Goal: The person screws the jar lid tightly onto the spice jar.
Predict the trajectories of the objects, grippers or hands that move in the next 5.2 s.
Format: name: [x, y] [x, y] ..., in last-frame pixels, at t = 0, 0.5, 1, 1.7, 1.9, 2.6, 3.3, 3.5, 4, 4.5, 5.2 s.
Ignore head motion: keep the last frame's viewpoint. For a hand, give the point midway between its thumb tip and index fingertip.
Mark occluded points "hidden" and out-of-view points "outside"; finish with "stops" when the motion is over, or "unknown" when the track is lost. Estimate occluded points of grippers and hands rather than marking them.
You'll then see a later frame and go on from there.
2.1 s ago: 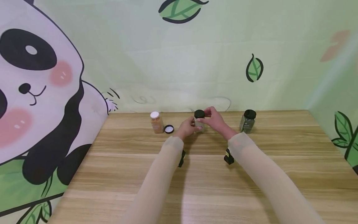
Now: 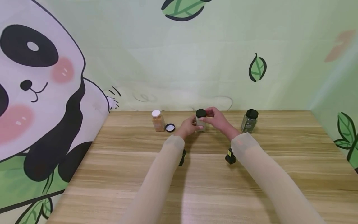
right hand: [199, 114] [199, 114] [198, 114] [198, 114] [198, 113] [198, 114] [198, 114] [197, 114] [197, 114] [208, 131] [214, 135]

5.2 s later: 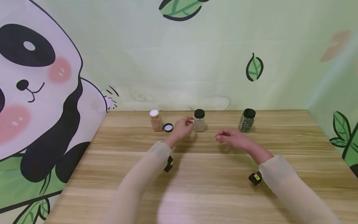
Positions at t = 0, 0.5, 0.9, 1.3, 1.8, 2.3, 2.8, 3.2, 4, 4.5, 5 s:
black jar lid: [168, 128] [168, 128] [168, 128] [168, 128] [168, 128] [168, 128] [168, 128] [168, 128] [168, 128] [168, 122] [167, 114]
left hand: [191, 120] [189, 126] [177, 132] [162, 132] [152, 129] [150, 120] [154, 118] stops
right hand: [212, 135] [208, 134] [203, 136] [194, 135] [181, 130] [174, 126] [171, 127] [170, 128] [168, 128] [167, 124] [166, 115]

